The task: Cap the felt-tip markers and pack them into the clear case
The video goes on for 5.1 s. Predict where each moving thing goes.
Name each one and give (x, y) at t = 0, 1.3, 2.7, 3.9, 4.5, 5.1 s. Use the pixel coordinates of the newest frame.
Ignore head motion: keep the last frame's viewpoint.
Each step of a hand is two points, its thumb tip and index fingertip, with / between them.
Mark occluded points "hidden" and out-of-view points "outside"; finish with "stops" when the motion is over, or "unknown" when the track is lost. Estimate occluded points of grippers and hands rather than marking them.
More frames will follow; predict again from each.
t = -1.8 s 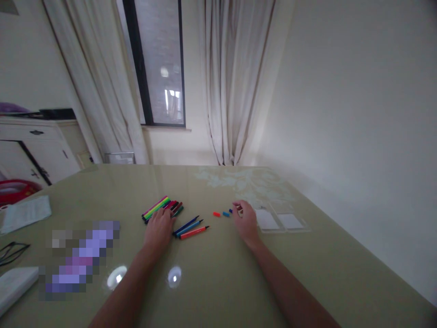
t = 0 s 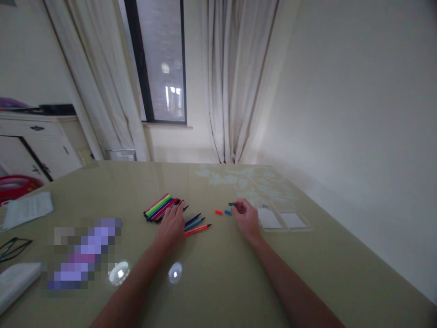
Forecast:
dark green marker: (185, 209) (186, 223) stops
brown marker: hidden (206, 222) hidden (183, 222) stops
black marker: (168, 211) (168, 211) (191, 210) hidden (177, 221) (177, 221)
red marker: (168, 209) (168, 209) (168, 209) (168, 209) (171, 206) (209, 220)
black marker cap: hidden hidden (199, 206) (236, 205) (229, 209) hidden
red marker cap: hidden hidden hidden (176, 201) (176, 202) (215, 219)
left hand: (182, 216)/(186, 203) (206, 226)/(207, 224) (186, 213)/(187, 212) (174, 212)/(177, 201) (164, 213)/(165, 213) (200, 225)/(204, 225)
right hand: (232, 206)/(232, 204) (208, 224)/(204, 223) (216, 213)/(216, 205) (234, 206)/(235, 204) (228, 212)/(227, 211) (211, 221)/(210, 222)

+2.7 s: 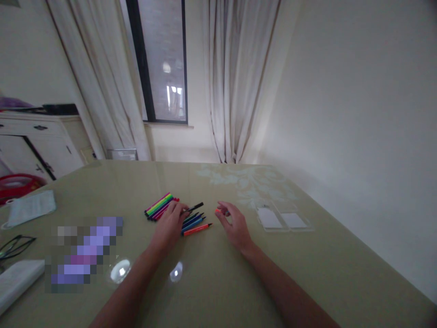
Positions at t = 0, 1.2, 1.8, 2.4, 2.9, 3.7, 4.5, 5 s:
black marker: (192, 209) hidden (178, 220) stops
red marker: (175, 201) (175, 201) (172, 205) (207, 220) (205, 225) (174, 220) stops
magenta marker: (163, 209) (163, 209) (163, 209) (163, 209) (163, 209) (169, 204) (204, 220) (178, 207)
black marker cap: (200, 205) (237, 204) (229, 209) hidden hidden (225, 213) stops
red marker cap: hidden (177, 200) (177, 201) (215, 218) (211, 222) (231, 209) hidden hidden
magenta marker cap: hidden hidden hidden (174, 200) (174, 200) (173, 200) (214, 219) (228, 205)
left hand: (186, 212)/(188, 211) (174, 211)/(178, 200) (165, 212)/(166, 212) (201, 224)/(205, 223) (206, 229)/(198, 228) (166, 208)/(168, 206) (200, 223)/(202, 223) (183, 212)/(181, 205)
right hand: (217, 212)/(216, 204) (235, 206)/(235, 204) (229, 211)/(227, 210) (211, 220)/(211, 221) (213, 218)/(211, 223) (231, 212)/(227, 210) (210, 220)/(209, 220) (228, 205)/(225, 206)

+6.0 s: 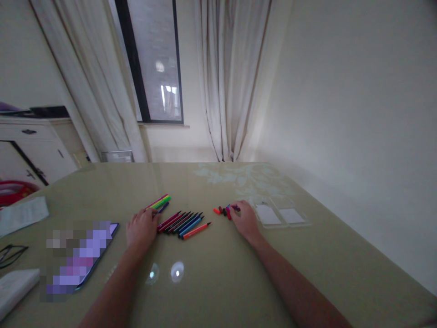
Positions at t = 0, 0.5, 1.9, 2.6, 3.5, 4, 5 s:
indigo marker: (163, 208) (206, 219) (168, 220) stops
bright green marker: (162, 203) (162, 203) (161, 204) (205, 220) (163, 208) (163, 220) (163, 220)
yellow marker: (160, 201) (160, 201) (160, 201) (160, 201) (160, 201) (158, 203) (204, 222)
indigo marker cap: (167, 204) (215, 218) (231, 206) (231, 207) (231, 207) hidden hidden
bright green marker cap: (168, 199) (168, 199) (167, 201) (210, 220) (235, 202) (230, 208) (228, 209)
yellow marker cap: hidden hidden hidden (166, 197) (166, 197) (167, 197) (211, 221)
left hand: (156, 213)/(155, 213) (199, 223)/(202, 222) (156, 210)/(155, 204) (205, 227)/(206, 223) (162, 211)/(165, 205) (151, 210)/(153, 205) (205, 227)/(200, 230)
right hand: (231, 207)/(229, 208) (209, 220)/(207, 215) (233, 208)/(229, 206) (208, 224)/(207, 225) (236, 203)/(234, 201) (234, 209)/(229, 205) (206, 224)/(204, 224)

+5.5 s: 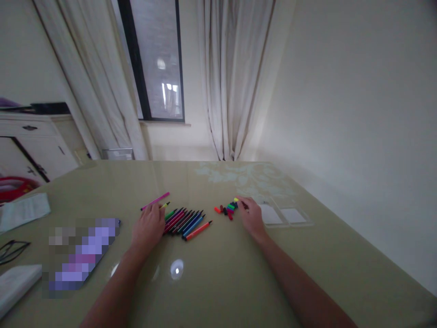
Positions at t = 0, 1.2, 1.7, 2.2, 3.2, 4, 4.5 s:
yellow marker: (165, 205) (163, 215) (163, 215) hidden hidden hidden (173, 209)
pink marker: (156, 200) (170, 198) (208, 221) (168, 202) hidden hidden hidden
light blue marker: (194, 226) (194, 226) (194, 226) (194, 226) (197, 223) (185, 215) (191, 218)
pink marker cap: (167, 194) (180, 192) (205, 196) (232, 200) hidden hidden hidden
left hand: (163, 209)/(163, 209) (160, 204)/(163, 203) (204, 227)/(206, 223) (175, 209)/(171, 201) (197, 226)/(177, 205) (183, 217)/(180, 206) (188, 220)/(167, 207)
right hand: (238, 200)/(234, 198) (223, 207)/(222, 205) (207, 222)/(204, 222) (233, 199)/(229, 200) (233, 206)/(228, 207) (217, 207)/(214, 207) (217, 208)/(217, 206)

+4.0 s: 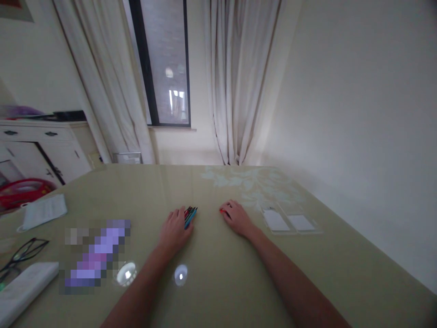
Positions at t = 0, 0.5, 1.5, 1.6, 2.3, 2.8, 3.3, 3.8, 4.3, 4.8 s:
yellow marker: hidden (180, 213) (179, 212) (179, 212) (186, 210) (186, 211) (194, 207) (198, 206) (205, 209) (197, 222)
light blue marker: (190, 219) (197, 222) (199, 223) (199, 223) (199, 221) (201, 222) (210, 224) stops
left hand: (189, 221)/(186, 210) (194, 224)/(174, 211) unknown

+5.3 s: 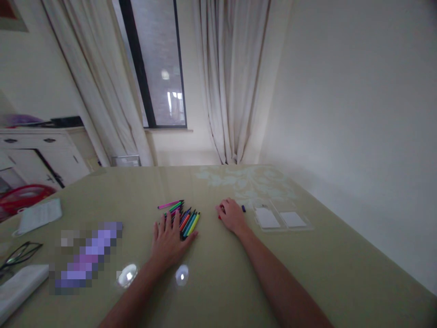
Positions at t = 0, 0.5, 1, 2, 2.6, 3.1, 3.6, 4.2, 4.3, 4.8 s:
yellow marker: (194, 224) (194, 224) (194, 224) (194, 224) (194, 224) (194, 224) (194, 224) (184, 218) stops
orange marker cap: hidden hidden (220, 211) (221, 210) (220, 210) (218, 210) (207, 211) stops
clear plastic case: (281, 219) (281, 219) (281, 218) (272, 213) stops
left hand: (193, 230)/(177, 211) (194, 220)/(185, 207) (187, 218)/(183, 204) (183, 221)/(182, 207) (183, 222)/(182, 207) (181, 220)/(183, 208) (183, 221)/(185, 216) (187, 216)/(187, 215) (183, 218)/(182, 218) (185, 222)/(184, 222)
right hand: (218, 206)/(219, 210) (219, 204)/(217, 205) (237, 203)/(237, 200) (213, 210)/(224, 201) (219, 207)/(229, 203) (213, 210)/(217, 207) (226, 207)/(220, 203) (223, 214)/(218, 214) (224, 214)/(219, 214) (206, 231)/(199, 224)

